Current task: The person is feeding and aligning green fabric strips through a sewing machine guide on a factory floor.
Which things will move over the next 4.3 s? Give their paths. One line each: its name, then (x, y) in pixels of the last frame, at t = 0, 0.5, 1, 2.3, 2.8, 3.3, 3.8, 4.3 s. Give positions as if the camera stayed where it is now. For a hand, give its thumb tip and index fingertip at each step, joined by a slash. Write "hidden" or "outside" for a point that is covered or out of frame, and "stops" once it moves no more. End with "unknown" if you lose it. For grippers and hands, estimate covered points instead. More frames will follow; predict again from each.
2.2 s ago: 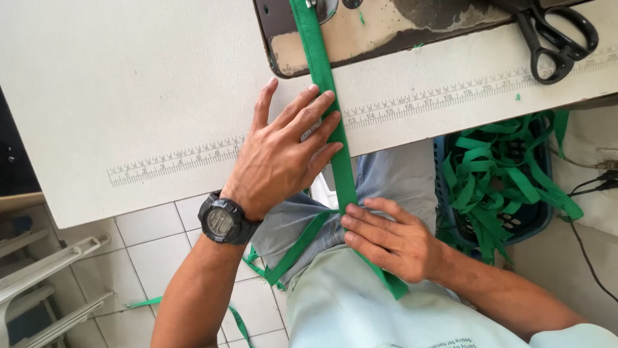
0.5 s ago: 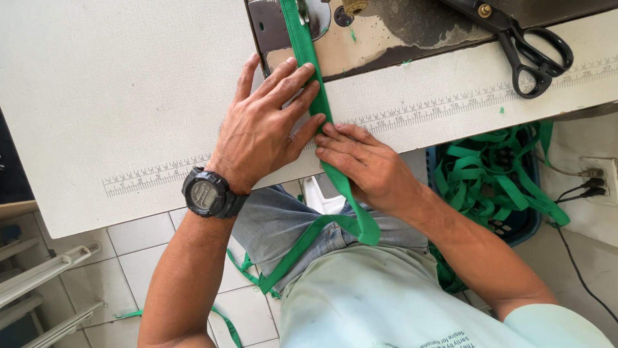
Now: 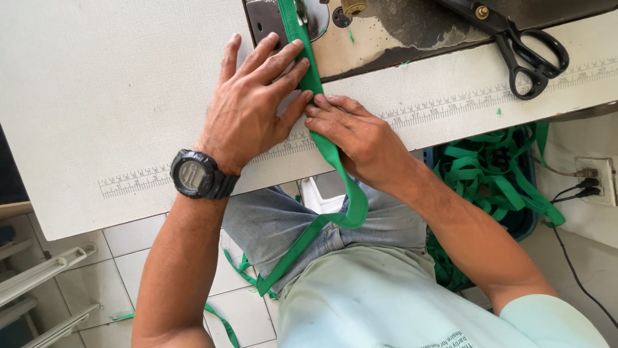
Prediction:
long green fabric strip: (330, 155) (341, 154) (325, 141) (329, 160) (319, 132) (319, 165) (311, 155) (302, 158)
left hand: (307, 92)/(307, 65) (297, 59)/(296, 27) (318, 105)/(312, 75) (324, 122)/(314, 93) (316, 95)/(307, 63) (316, 90)/(307, 59) (310, 80)/(304, 52) (300, 69)/(297, 50)
right hand: (322, 131)/(307, 119) (316, 97)/(296, 87) (336, 177)/(315, 176) (340, 207)/(339, 203) (324, 168)/(326, 168) (327, 137)/(321, 139) (323, 110)/(315, 112) (316, 91)/(308, 93)

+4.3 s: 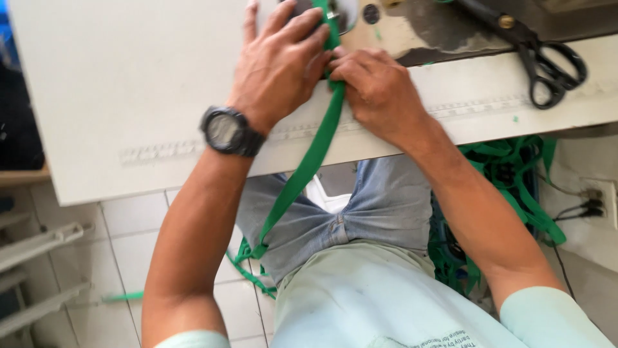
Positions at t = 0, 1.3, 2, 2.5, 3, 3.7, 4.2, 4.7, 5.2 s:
long green fabric strip: (322, 140) (352, 162) (347, 158) (346, 149) (348, 130) (337, 142) (327, 131) (318, 140) (327, 130)
left hand: (330, 51)/(329, 33) (356, 105)/(343, 62) (351, 97)/(338, 62) (351, 92)/(340, 60) (352, 90)/(342, 57) (350, 80)/(340, 47) (338, 55)/(332, 31) (326, 40)/(325, 14) (322, 92)/(332, 75)
right hand: (342, 75)/(335, 76) (356, 239)/(347, 231) (355, 230)/(350, 226) (356, 204)/(349, 202) (357, 179)/(349, 170) (346, 126)/(343, 121) (342, 94)/(336, 85) (329, 100)/(312, 90) (316, 170)/(312, 161)

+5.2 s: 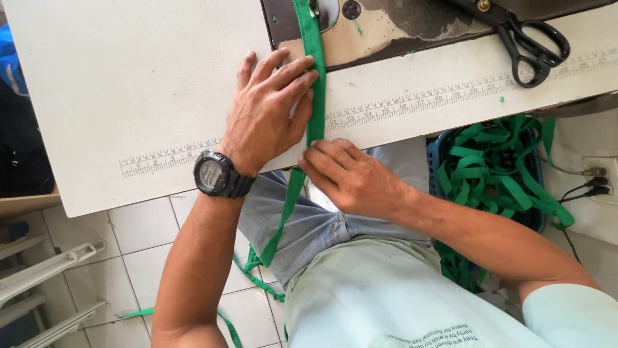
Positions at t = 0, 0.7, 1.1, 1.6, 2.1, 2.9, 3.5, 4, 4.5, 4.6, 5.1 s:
long green fabric strip: (316, 128) (334, 124) (330, 103) (317, 132) (310, 133) (307, 138) (301, 136) (292, 142) (298, 153) (308, 167) (353, 154)
left hand: (309, 92)/(317, 75) (329, 96)/(322, 75) (327, 76)/(316, 52) (318, 41)/(309, 12) (305, 6)/outside (304, 78)/(321, 59) (295, 47)/(315, 30) (284, 23)/(304, 3) (274, 34)/(283, 4) (282, 33)/(286, 3) (305, 49)/(303, 17)
right hand: (309, 166)/(304, 158) (343, 156)/(334, 154) (348, 127)/(330, 131) (333, 91)/(322, 92) (325, 66)/(314, 58) (343, 69)/(326, 55) (344, 53)/(321, 27) (396, 79)/(411, 62) (290, 215)/(290, 209) (313, 217)/(303, 212) (361, 192)/(346, 189)

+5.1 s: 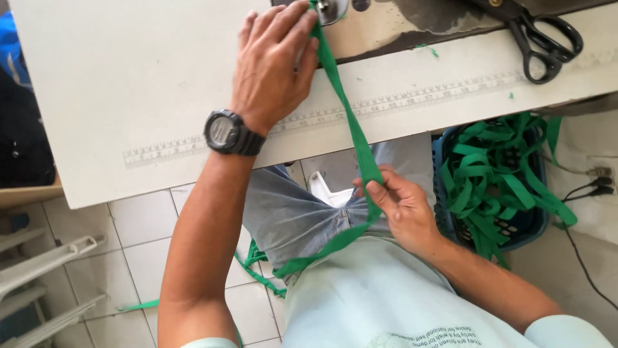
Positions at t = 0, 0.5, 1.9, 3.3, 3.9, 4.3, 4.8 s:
long green fabric strip: (363, 150) (362, 144) (351, 140) (343, 157) (421, 214) (372, 178) (354, 179)
left hand: (317, 42)/(315, 10) (289, 31)/outside (317, 43)/(326, 10) (332, 82)/(320, 76) (274, 256)/(278, 254) (308, 236)/(319, 232) (368, 199)/(358, 198)
right hand: (369, 188)/(354, 186) (372, 174)/(372, 168) (359, 172)/(358, 179) (334, 210)/(328, 207) (410, 197)/(381, 187) (380, 234)/(373, 238) (384, 209)/(383, 202)

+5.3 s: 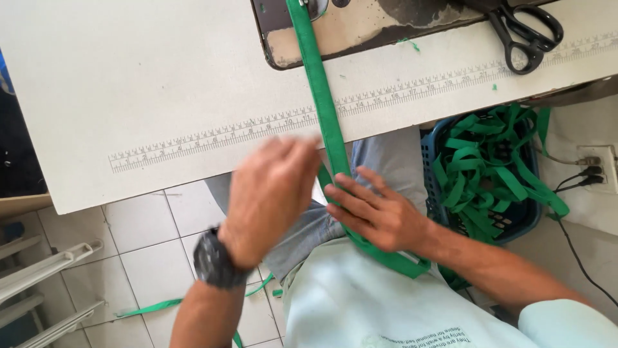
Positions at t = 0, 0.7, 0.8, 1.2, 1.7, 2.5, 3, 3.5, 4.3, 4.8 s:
long green fabric strip: (338, 159) (334, 146) (334, 146) (330, 143) (326, 134) (329, 154) (329, 130) (337, 121) (351, 114) (370, 139)
left hand: (321, 165)/(319, 154) (334, 113)/(330, 60) (334, 112)/(328, 60) (332, 106)/(325, 57) (328, 97)/(319, 48) (321, 80)/(314, 34) (309, 65)/(310, 28) (298, 32)/(299, 4) (279, 69)/(272, 33) (269, 84)/(260, 82)
right hand: (341, 217)/(329, 210) (349, 237)/(337, 228) (345, 235)/(336, 224) (336, 216)/(328, 206) (329, 189)/(319, 178) (318, 145)/(310, 128) (329, 105)/(304, 96) (315, 71)/(293, 62) (363, 193)/(401, 167) (380, 155)/(388, 151)

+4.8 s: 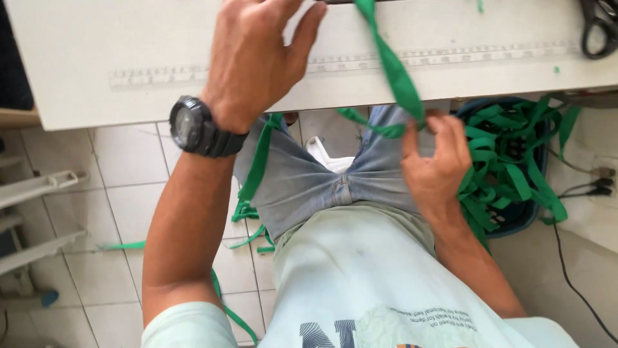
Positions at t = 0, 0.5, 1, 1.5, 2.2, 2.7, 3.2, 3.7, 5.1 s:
long green fabric strip: (410, 102) (379, 158) (369, 116) (374, 89) (376, 56) (372, 86) (364, 67) (359, 51) (367, 171)
left hand: (319, 6)/(308, 2) (334, 12)/(326, 9) (381, 63)/(370, 14) (380, 58)/(380, 10) (383, 27)/outside (376, 1)/outside outside outside (375, 257)/(381, 239)
right hand: (415, 122)/(425, 119) (392, 175)/(368, 161) (372, 158)/(374, 156) (370, 136)/(368, 136) (392, 103)/(373, 99) (380, 52)/(369, 51) (378, 3)/outside outside (374, 181)/(353, 170)

